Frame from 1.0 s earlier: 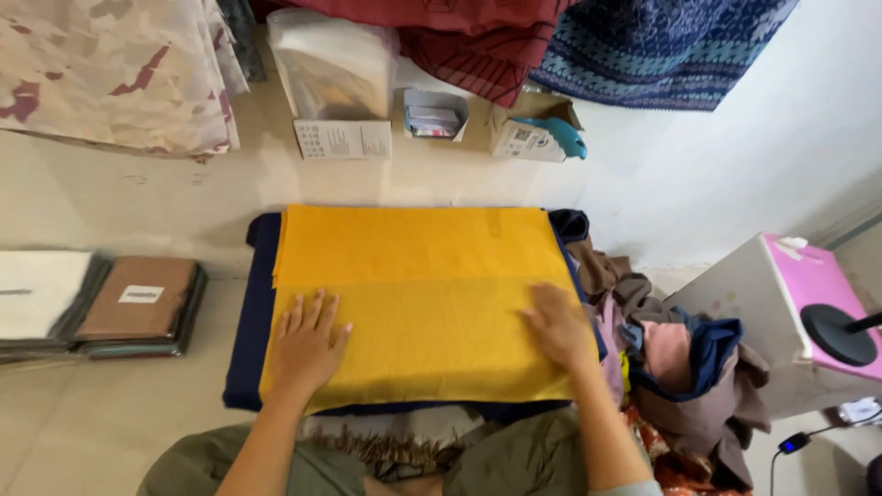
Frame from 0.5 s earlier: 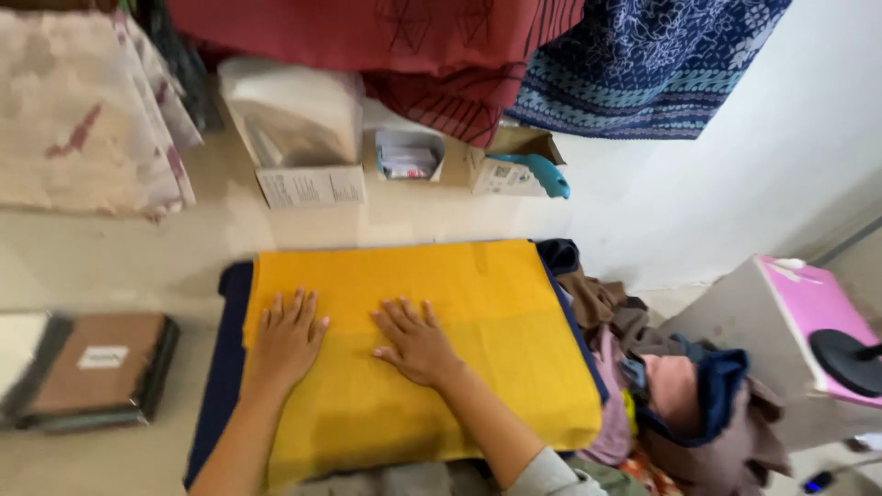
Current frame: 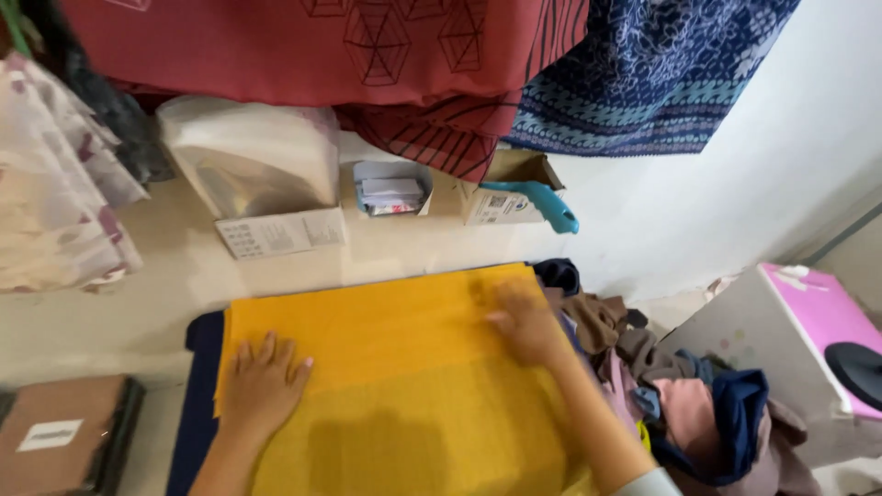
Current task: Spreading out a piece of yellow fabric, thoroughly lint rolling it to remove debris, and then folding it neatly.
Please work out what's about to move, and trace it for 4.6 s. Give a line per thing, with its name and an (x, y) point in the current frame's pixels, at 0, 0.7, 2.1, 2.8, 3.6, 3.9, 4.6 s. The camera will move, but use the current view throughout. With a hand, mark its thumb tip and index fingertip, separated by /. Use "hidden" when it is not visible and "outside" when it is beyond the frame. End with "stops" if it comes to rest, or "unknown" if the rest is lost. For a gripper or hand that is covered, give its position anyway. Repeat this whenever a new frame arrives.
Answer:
blue-handled lint roller: (532, 197) (532, 197) (252, 316) (371, 418) (445, 454) (424, 357) (500, 452)
left hand: (306, 367)/(286, 343) (285, 348)/(276, 320) (223, 453)/(217, 434) (280, 389)/(261, 356) (288, 396)/(268, 361) stops
right hand: (493, 317)/(493, 300) (555, 272)/(557, 255) (269, 343)/(261, 318) (388, 485)/(385, 434) outside/(468, 477) (435, 412)/(437, 371) outside/(518, 483)

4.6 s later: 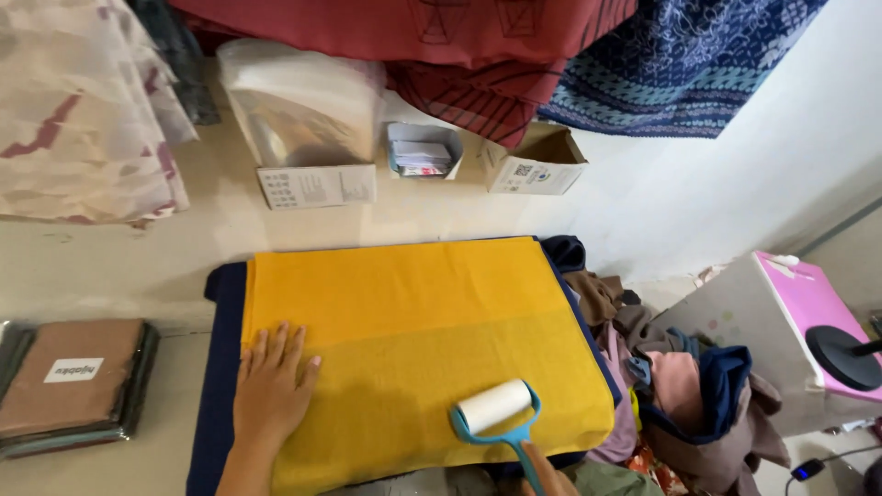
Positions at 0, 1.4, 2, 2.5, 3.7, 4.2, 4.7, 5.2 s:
blue-handled lint roller: (504, 420) (522, 273) (595, 404) (362, 394) (594, 182) (551, 171) stops
left hand: (314, 362)/(295, 329) (313, 367)/(292, 334) (314, 372)/(295, 336) (286, 396)/(279, 367) (273, 414)/(253, 378) (243, 422)/(239, 409) outside (251, 494)/outside
right hand: (526, 480)/(521, 448) (534, 306)/(540, 280) (617, 474)/(620, 428) (418, 407)/(393, 384) (646, 250)/(644, 199) (633, 281)/(618, 259) (604, 412)/(603, 409) (593, 419)/(602, 412)

